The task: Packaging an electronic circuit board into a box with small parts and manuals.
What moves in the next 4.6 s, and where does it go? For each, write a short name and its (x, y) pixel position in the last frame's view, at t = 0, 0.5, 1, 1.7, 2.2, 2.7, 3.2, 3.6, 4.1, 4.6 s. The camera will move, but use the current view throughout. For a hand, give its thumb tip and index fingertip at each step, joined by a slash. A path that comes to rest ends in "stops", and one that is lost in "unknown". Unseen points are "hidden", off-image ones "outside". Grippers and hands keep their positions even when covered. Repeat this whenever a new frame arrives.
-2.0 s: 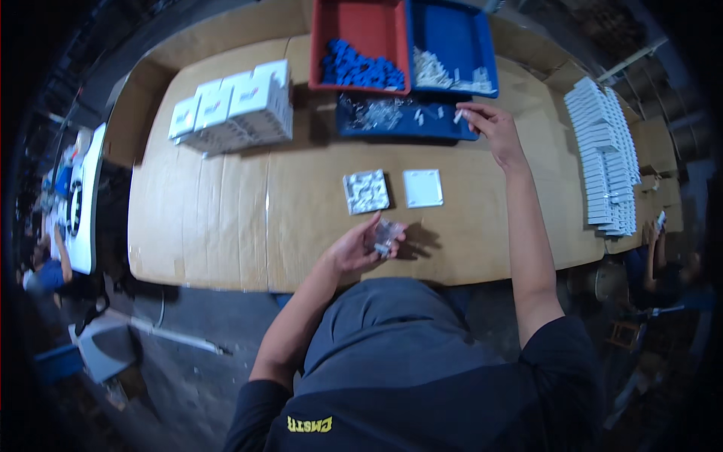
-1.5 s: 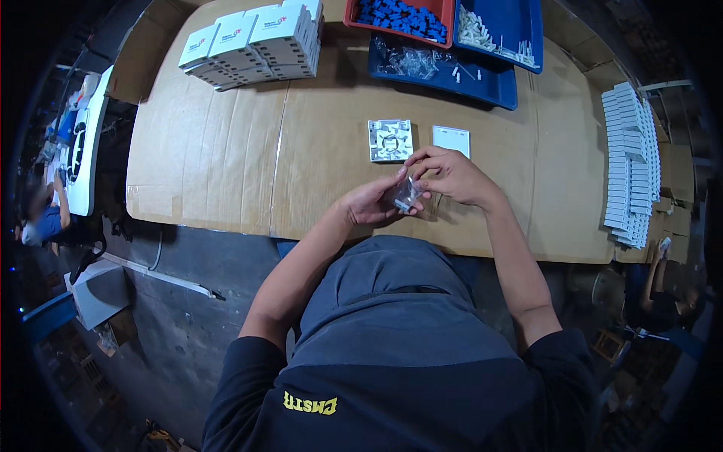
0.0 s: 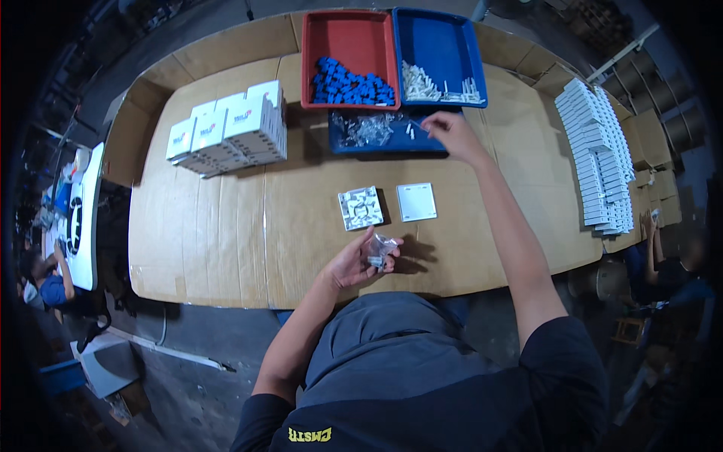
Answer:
small clear plastic bag: (380, 251) (380, 250) (381, 250) (411, 217) (403, 223) (391, 212) (388, 220) stops
thin clear sleeve: hidden hidden (465, 77) (444, 183) hidden hidden hidden hidden hidden hidden
left hand: (368, 226)/(400, 244) (368, 226)/(399, 241) (370, 228)/(398, 240) (399, 194)/(431, 207) (392, 191)/(420, 203) (383, 199)/(402, 203) (381, 214)/(381, 206) (372, 212)/(373, 205) (370, 213)/(370, 209) (377, 217)/(374, 210)
right hand: (427, 128)/(424, 127) (448, 93)/(445, 92) (456, 78)/(454, 75) (461, 176)/(463, 166) (415, 206)/(406, 202) (407, 221)/(402, 218) (401, 217)/(404, 191) (398, 216)/(396, 207) (394, 216)/(392, 210) (388, 221)/(385, 211)

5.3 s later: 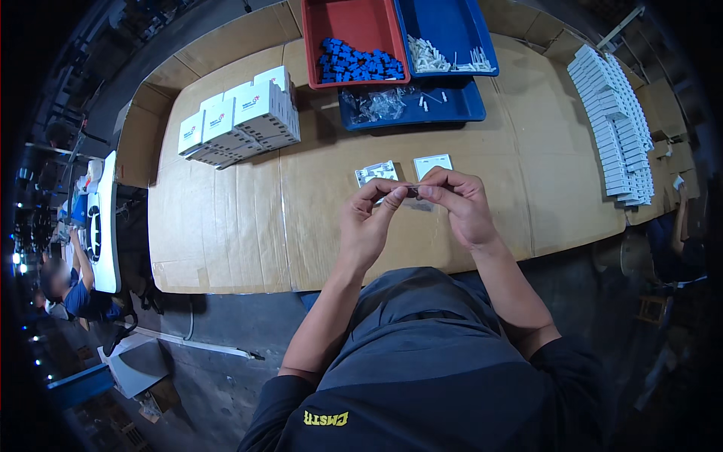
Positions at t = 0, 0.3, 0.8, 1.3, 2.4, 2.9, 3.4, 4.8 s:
small clear plastic bag: (416, 198) (404, 197) (393, 197) (395, 193) (399, 183) (400, 190) (401, 188) (378, 185)
left hand: (402, 191)/(407, 189) (373, 172)/(388, 176) (376, 177)/(388, 178) (385, 185)/(390, 179) (393, 192)/(387, 172) (399, 202)/(397, 178) (392, 195)/(394, 182) (365, 198)/(366, 190)
right hand: (425, 189)/(420, 188) (420, 190)/(409, 183) (421, 215)/(405, 205) (415, 202)/(412, 193) (416, 193)/(415, 174) (415, 197)/(408, 176) (421, 187)/(413, 181) (396, 183)/(393, 180)

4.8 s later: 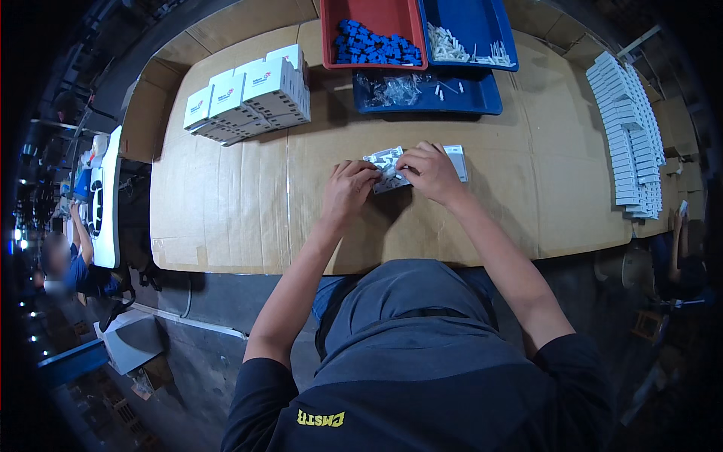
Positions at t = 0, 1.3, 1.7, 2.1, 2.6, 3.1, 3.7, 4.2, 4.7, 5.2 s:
white plastic box base: (386, 169) (382, 171) (383, 172) (381, 172) (384, 173) (391, 173) (401, 166) stops
left hand: (373, 183)/(375, 175) (372, 190)/(373, 180) (373, 186)/(371, 178) (376, 196)/(376, 179) (380, 201)/(377, 182) (383, 199)/(384, 180) (391, 196)/(390, 178) (396, 192)/(374, 152) stops
right hand: (405, 170)/(403, 167) (394, 168)/(392, 161) (400, 176)/(400, 172) (396, 173)/(400, 172) (402, 177)/(404, 176) (413, 173)/(410, 173) (435, 160)/(427, 158) (423, 85)/(418, 81) (400, 42)/(389, 31) (394, 42)/(394, 36)

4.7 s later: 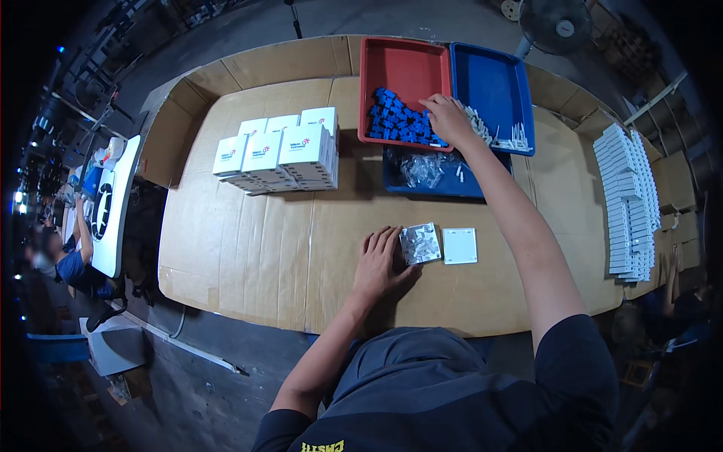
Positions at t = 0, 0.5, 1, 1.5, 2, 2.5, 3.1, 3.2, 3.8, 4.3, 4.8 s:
small clear plastic bag: (420, 245) (420, 245) (420, 245) (420, 245) (420, 245) (418, 244) (416, 242) (416, 241) (413, 244) (418, 265) (420, 268)
white plastic box base: (420, 243) (420, 243) (420, 243) (423, 246) (417, 247) (418, 246) (416, 239) (415, 238) (411, 242) (417, 267) (422, 269)
white square box lid: (460, 245) (460, 245) (460, 245) (460, 245) (460, 245) (460, 245) (465, 254) (470, 253) (471, 249) (465, 252) (435, 248)
small blue connector: hidden (426, 112) (452, 164) (432, 225) (413, 234) (412, 229) (410, 222) (409, 220) (409, 227) (435, 280) (438, 279)
left hand: (415, 266)/(398, 227) (417, 264)/(400, 226) (414, 266)/(399, 229) (413, 267)/(400, 226) (411, 268)/(400, 226) (412, 266)/(401, 225) (417, 267)/(394, 222) (417, 267)/(393, 221) (420, 260)/(393, 223) (391, 246)/(428, 240) (396, 247)/(432, 246)
right hand: (431, 114)/(422, 101) (426, 114)/(426, 108) (459, 173)/(463, 172) (428, 233)/(430, 217) (416, 242)/(413, 228) (411, 249)/(412, 235) (471, 271)/(470, 254) (479, 264)/(479, 254) (462, 264)/(477, 231) (473, 260)/(455, 221) (448, 251)/(432, 234)

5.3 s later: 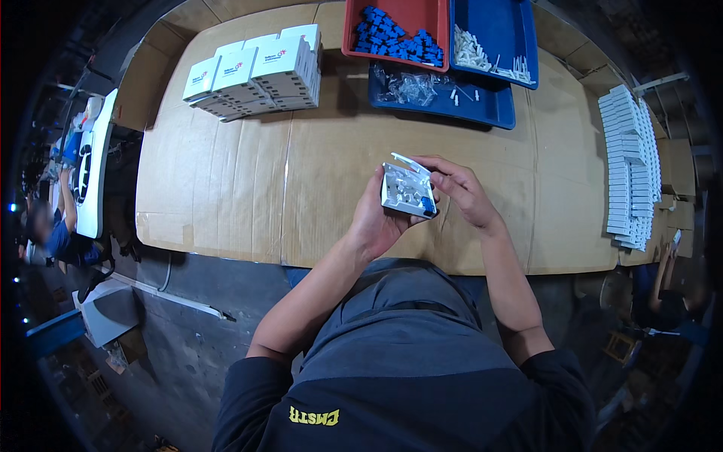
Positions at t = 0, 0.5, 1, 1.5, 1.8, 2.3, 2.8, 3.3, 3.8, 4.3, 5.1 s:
white plastic box base: (408, 191) (406, 192) (406, 193) (408, 194) (410, 196) (404, 200) (403, 203) (395, 198) (418, 169) (416, 188) (416, 191)
white square box lid: (412, 166) (424, 163) (444, 159) (431, 170) (410, 168) (399, 180) (395, 185) (399, 195) (418, 172) (419, 197) (418, 201)
small blue connector: (428, 205) (425, 206) (425, 209) (427, 209) (428, 209) (427, 220) hidden hidden hidden hidden hidden
left hand: (378, 166)/(418, 169) (377, 168)/(415, 168) (379, 167)/(419, 167) (380, 170)/(419, 173) (380, 172)/(416, 171) (380, 177)/(416, 175) (382, 180)/(414, 179) (383, 175)/(407, 175) (391, 182)/(375, 151) (404, 201)/(404, 178) (407, 207)/(404, 185)
right hand: (432, 177)/(412, 163) (447, 160)/(421, 153) (471, 150)/(433, 136) (446, 161)/(416, 151) (427, 177)/(405, 165) (411, 189)/(399, 172) (405, 197)/(396, 177) (402, 212)/(396, 175) (424, 189)/(433, 160) (421, 208)/(423, 183) (422, 208)/(424, 188)

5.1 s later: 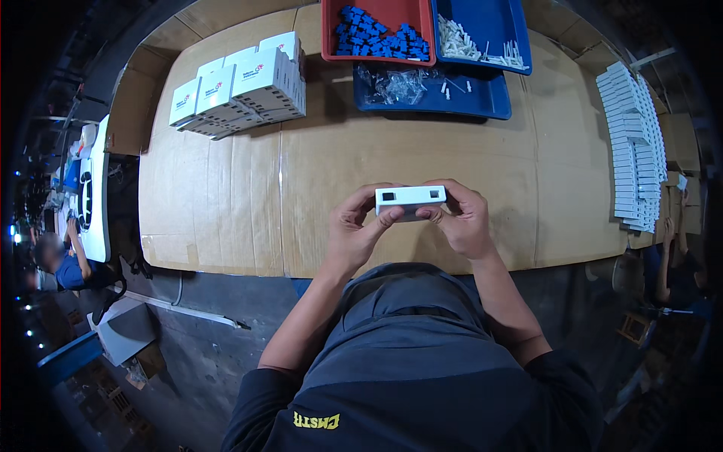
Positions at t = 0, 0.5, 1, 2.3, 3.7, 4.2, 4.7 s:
white plastic box base: (410, 197) (412, 180) (388, 170) (602, 236) hidden hidden hidden
white square box lid: (410, 210) (414, 187) (366, 172) (603, 235) hidden hidden hidden
left hand: (402, 214)/(398, 190) (366, 181)/(396, 181) (394, 183)/(380, 166) (393, 208)/(394, 195) (399, 211)/(398, 199) (368, 194)/(365, 182) (261, 183)/(245, 180)
right hand: (418, 214)/(419, 192) (436, 183)/(434, 162) (426, 190)/(431, 165) (601, 237)/(598, 235) (585, 213)/(594, 213) (517, 159)/(519, 143) (232, 45)/(240, 39)

